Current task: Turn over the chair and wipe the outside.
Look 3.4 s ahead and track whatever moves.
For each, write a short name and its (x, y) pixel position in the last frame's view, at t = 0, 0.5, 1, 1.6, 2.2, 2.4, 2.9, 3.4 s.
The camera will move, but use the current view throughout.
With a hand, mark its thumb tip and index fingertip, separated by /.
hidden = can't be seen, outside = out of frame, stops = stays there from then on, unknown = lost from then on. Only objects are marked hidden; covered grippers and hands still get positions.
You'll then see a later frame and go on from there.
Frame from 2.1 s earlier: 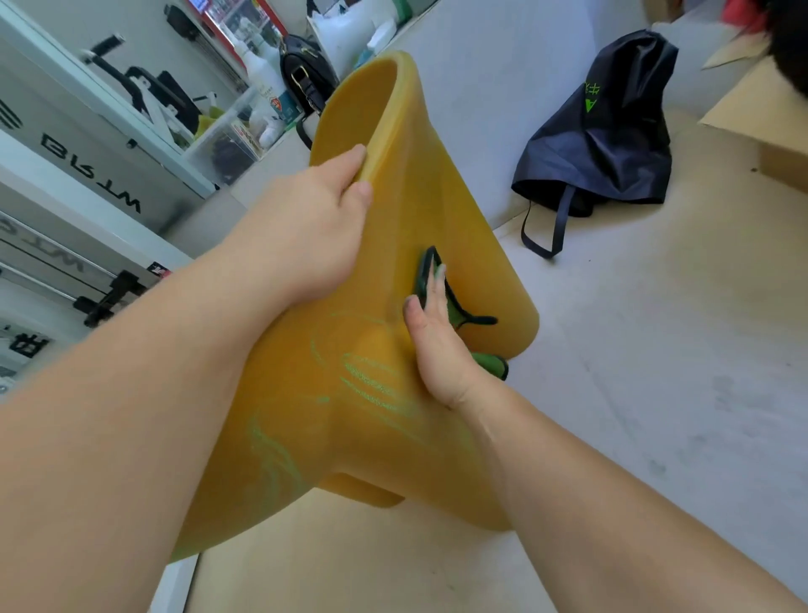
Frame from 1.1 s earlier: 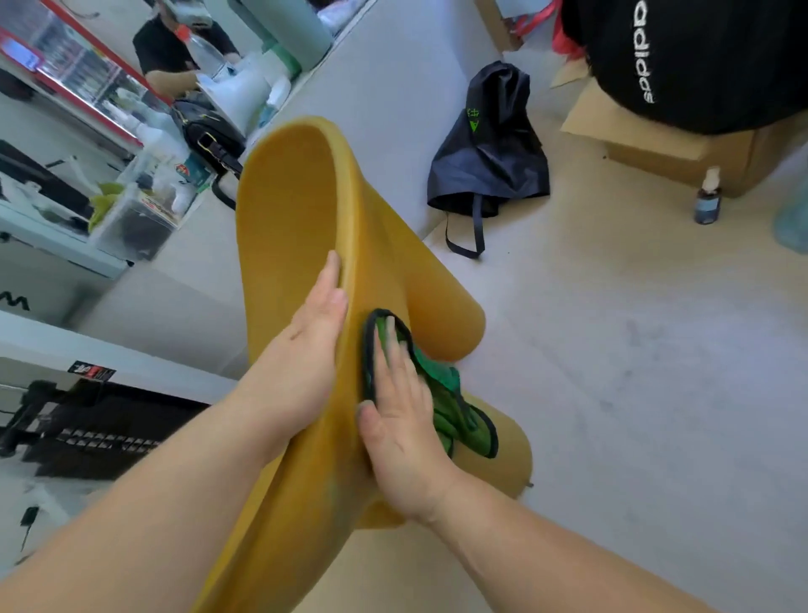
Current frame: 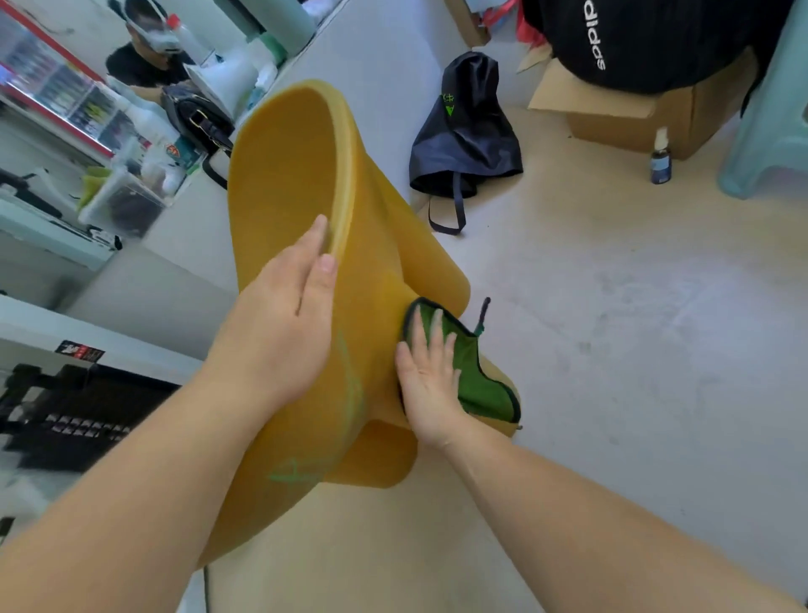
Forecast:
yellow plastic chair: (353, 316) (373, 291) (363, 273) (364, 265) (372, 244) (372, 240) (363, 260) (338, 372)
green rag with black trim: (465, 367) (460, 307) (448, 311) (427, 270) (417, 197) (410, 219) (413, 224) (440, 329)
left hand: (326, 253)/(325, 209) (342, 285)/(323, 226) (341, 289)/(323, 231) (341, 289)/(325, 228) (342, 294)/(325, 226) (345, 291)/(326, 226) (339, 287)/(327, 225) (314, 272)/(326, 231)
right hand: (403, 335)/(418, 302) (397, 294)/(385, 259) (376, 286)/(370, 244) (371, 222)/(377, 191) (362, 120)/(356, 144) (377, 188)/(378, 179) (368, 184)/(372, 165) (383, 302)/(381, 251)

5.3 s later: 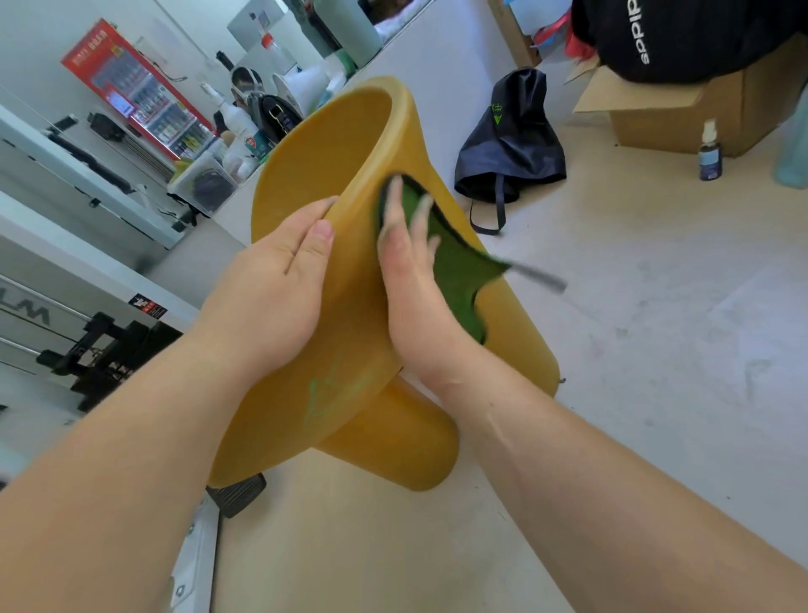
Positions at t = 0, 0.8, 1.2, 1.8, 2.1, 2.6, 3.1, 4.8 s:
yellow plastic chair: (360, 297) (363, 290) (341, 285) (328, 281) (382, 287) (378, 296) (357, 310) (445, 264)
green rag with black trim: (454, 265) (465, 294) (410, 322) (406, 346) (483, 331) (494, 318) (483, 298) (488, 424)
left hand: (321, 216)/(335, 188) (305, 198)/(351, 188) (286, 238)/(313, 204) (267, 326)/(278, 258) (341, 252)/(363, 193) (315, 257)/(356, 204) (292, 265)/(341, 211) (448, 207)/(454, 148)
right hand: (370, 203)/(371, 181) (420, 226)/(421, 232) (317, 336)/(374, 260) (322, 339)/(374, 264) (445, 268)/(463, 242) (442, 262)/(461, 215) (412, 251)/(431, 178) (413, 391)/(459, 329)

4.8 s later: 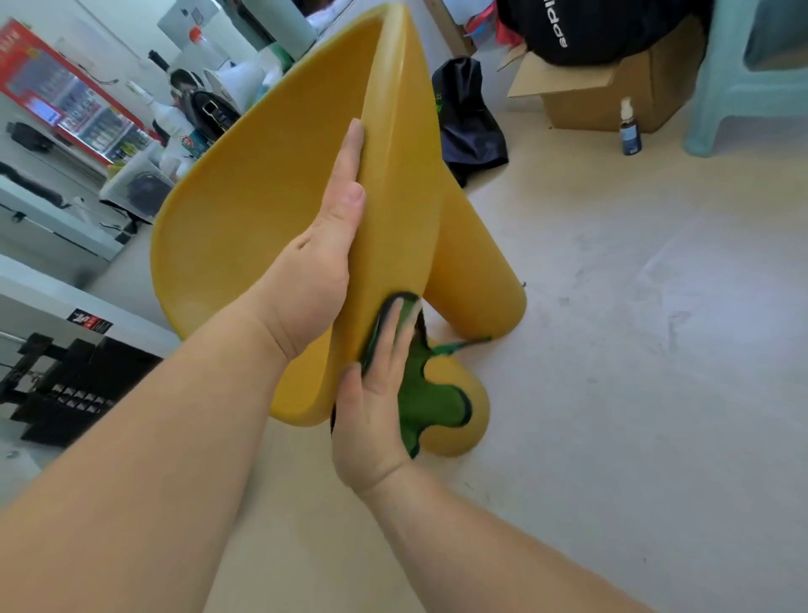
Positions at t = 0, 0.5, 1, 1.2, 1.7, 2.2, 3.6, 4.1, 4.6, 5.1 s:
yellow plastic chair: (360, 234) (336, 238) (277, 285) (270, 287) (256, 288) (279, 269) (279, 290) (289, 272) (264, 265) (244, 267)
green rag with black trim: (419, 386) (421, 337) (424, 280) (472, 183) (445, 187) (468, 206) (501, 246) (472, 234) (418, 211) (390, 233)
left hand: (351, 176)/(355, 121) (278, 295)/(355, 276) (314, 361)/(367, 342) (314, 363)/(359, 329) (372, 377)/(379, 329) (384, 358)/(386, 320) (367, 406)/(337, 378) (393, 348)/(338, 321) (359, 302)/(311, 296) (339, 291)/(314, 281)

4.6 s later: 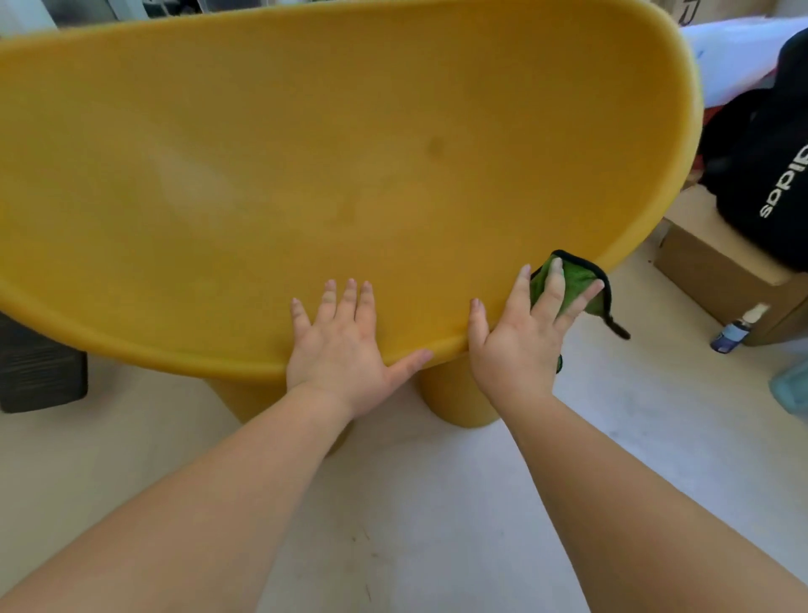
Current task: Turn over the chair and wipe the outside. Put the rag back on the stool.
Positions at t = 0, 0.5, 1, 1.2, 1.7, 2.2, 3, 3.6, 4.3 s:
yellow plastic chair: (341, 202) (312, 184) (338, 259) stops
green rag with black trim: (571, 288) (515, 284) (445, 254) hidden hidden hidden hidden hidden hidden
left hand: (431, 346)/(364, 279) (412, 310)/(376, 261) (450, 332)/(424, 259) unknown
right hand: (477, 297)/(530, 271) (484, 309)/(503, 271) outside/(500, 92) unknown

